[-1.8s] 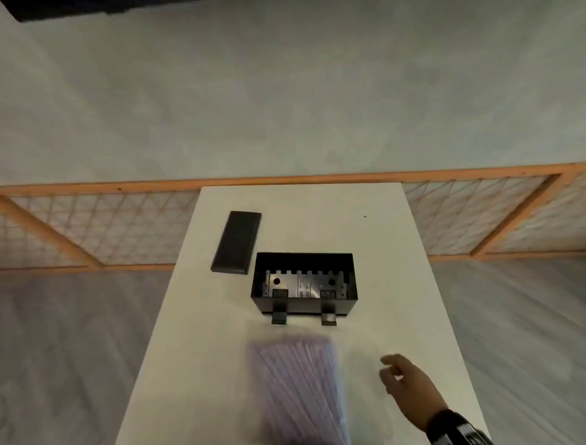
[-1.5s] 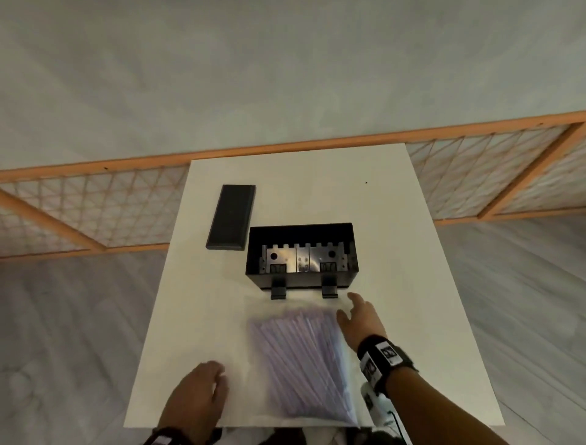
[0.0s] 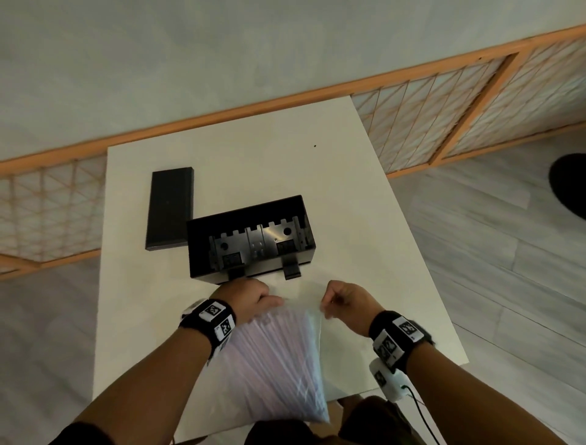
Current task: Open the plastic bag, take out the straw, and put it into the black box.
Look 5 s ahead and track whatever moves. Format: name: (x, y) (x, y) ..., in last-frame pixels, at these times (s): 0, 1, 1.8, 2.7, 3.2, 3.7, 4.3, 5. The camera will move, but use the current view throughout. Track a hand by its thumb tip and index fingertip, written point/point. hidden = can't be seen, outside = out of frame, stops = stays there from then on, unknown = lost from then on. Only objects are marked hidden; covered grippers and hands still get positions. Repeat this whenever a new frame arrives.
clear plastic bag: (271, 358) (279, 332) (279, 348) (276, 344) (273, 344) (285, 361) (292, 370) (264, 363)
bunch of pink and blue striped straws: (277, 362) (272, 330) (289, 328) (283, 331) (277, 336) (287, 319) (287, 321) (257, 317)
left hand: (283, 298)/(255, 308) (232, 343)/(227, 302) (270, 327)/(265, 306) (249, 305)/(254, 304) (243, 293)/(257, 314) (246, 342)/(259, 322) (303, 368)/(274, 301) (241, 323)/(256, 299)
right hand: (329, 308)/(327, 309) (356, 326)/(326, 317) (294, 362)/(312, 271) (283, 386)/(288, 293) (275, 375)/(278, 312) (292, 336)/(296, 321) (306, 346)/(286, 362) (324, 314)/(259, 287)

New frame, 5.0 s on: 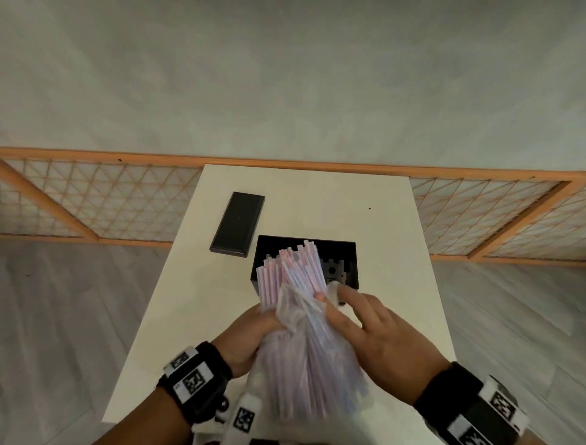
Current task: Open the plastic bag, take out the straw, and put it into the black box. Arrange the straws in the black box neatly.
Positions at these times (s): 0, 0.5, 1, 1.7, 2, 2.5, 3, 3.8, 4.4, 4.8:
clear plastic bag: (309, 358) (315, 323) (316, 225) (296, 209) (293, 210) (297, 162) (252, 192) (217, 310) (199, 302) (199, 302)
bunch of pink and blue striped straws: (302, 326) (310, 311) (315, 230) (297, 229) (300, 251) (285, 261) (285, 261) (285, 261) (285, 261) (270, 252)
left hand: (298, 321)/(308, 308) (306, 285)/(307, 269) (287, 220)/(296, 226) (311, 252)/(303, 245) (308, 256)/(302, 230) (292, 198)/(285, 176) (210, 207)/(213, 222) (205, 306)/(196, 306) (223, 336)/(226, 330) (295, 309)/(298, 297)

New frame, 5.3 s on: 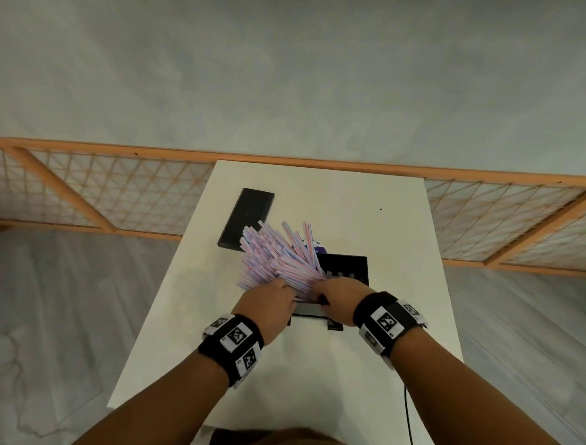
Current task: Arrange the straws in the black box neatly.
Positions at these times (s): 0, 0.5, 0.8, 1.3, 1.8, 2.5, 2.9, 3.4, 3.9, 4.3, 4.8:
left hand: (293, 298)/(292, 297) (292, 301)/(296, 296) (283, 298)/(292, 289) (263, 285)/(260, 270) (269, 290)/(266, 291) (257, 267)/(255, 278) (258, 256)/(259, 266) (275, 275)/(264, 280) (280, 285)/(270, 277) (262, 254)/(262, 253) (270, 273)/(254, 271)
right hand: (326, 303)/(317, 302) (311, 310)/(313, 310) (314, 294)/(316, 296) (306, 291)/(313, 302) (276, 302)/(293, 316) (282, 299)/(288, 281) (274, 284)/(276, 263) (279, 291)/(280, 270) (277, 298)/(269, 277) (267, 293)/(273, 267) (316, 294)/(312, 293)

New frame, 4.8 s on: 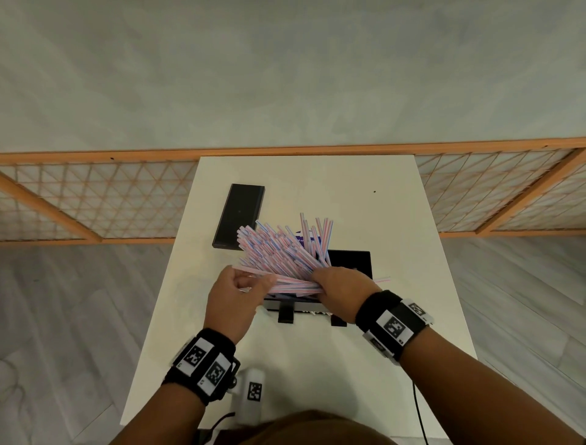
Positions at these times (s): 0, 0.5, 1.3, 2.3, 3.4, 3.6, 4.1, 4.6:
left hand: (272, 274)/(255, 273) (255, 278)/(245, 281) (272, 279)/(267, 286) (277, 283)/(273, 279) (284, 286)/(279, 280) (286, 287)/(292, 275) (309, 304)/(304, 315) (308, 300)/(287, 275)
right hand: (321, 287)/(316, 286) (313, 281)/(310, 285) (320, 287)/(323, 292) (310, 292)/(308, 287) (338, 295)/(334, 297) (339, 283)/(338, 287) (329, 283)/(331, 283) (320, 290)/(312, 280)

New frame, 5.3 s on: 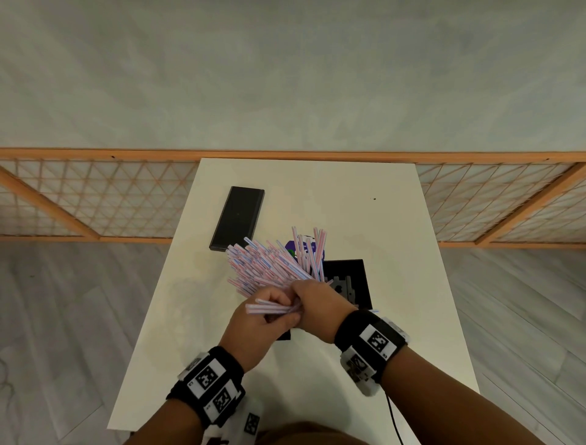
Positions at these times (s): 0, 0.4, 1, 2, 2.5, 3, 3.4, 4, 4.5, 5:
bunch of pink and blue striped straws: (275, 272) (276, 271) (273, 274) (277, 272) (276, 269) (283, 271) (285, 275) (286, 276) stops
left hand: (296, 316)/(290, 307) (275, 295)/(275, 296) (249, 290)/(248, 299) (276, 291)/(267, 286) (272, 283)/(269, 291) (225, 258)/(226, 259) (203, 257)/(208, 257) (265, 292)/(253, 282) (283, 316)/(279, 313) (304, 311)/(306, 308)
right hand: (293, 312)/(293, 304) (300, 310)/(304, 306) (298, 309)/(303, 306) (294, 297)/(301, 298) (292, 281)/(291, 279) (294, 300)/(295, 295) (324, 281)/(326, 287) (315, 305)/(314, 306) (303, 325)/(304, 315) (377, 337)/(378, 328)

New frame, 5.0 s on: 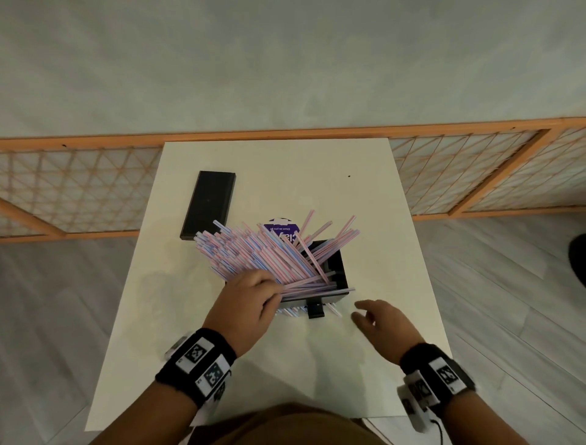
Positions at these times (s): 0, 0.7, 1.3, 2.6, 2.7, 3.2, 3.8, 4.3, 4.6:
left hand: (278, 296)/(281, 292) (283, 296)/(275, 309) (285, 298)/(275, 312) (271, 303)/(289, 295) (271, 302)/(287, 294) (324, 316)/(319, 285) (272, 271)/(272, 274) (279, 265)/(286, 261) (288, 276)/(294, 266)
right hand: (354, 314)/(355, 304) (333, 302)/(338, 314) (348, 334)/(351, 318) (350, 325)/(348, 332) (355, 336)/(353, 341) (373, 400)/(390, 406) (284, 270)/(288, 269) (352, 277)/(345, 273) (346, 300)/(348, 288)

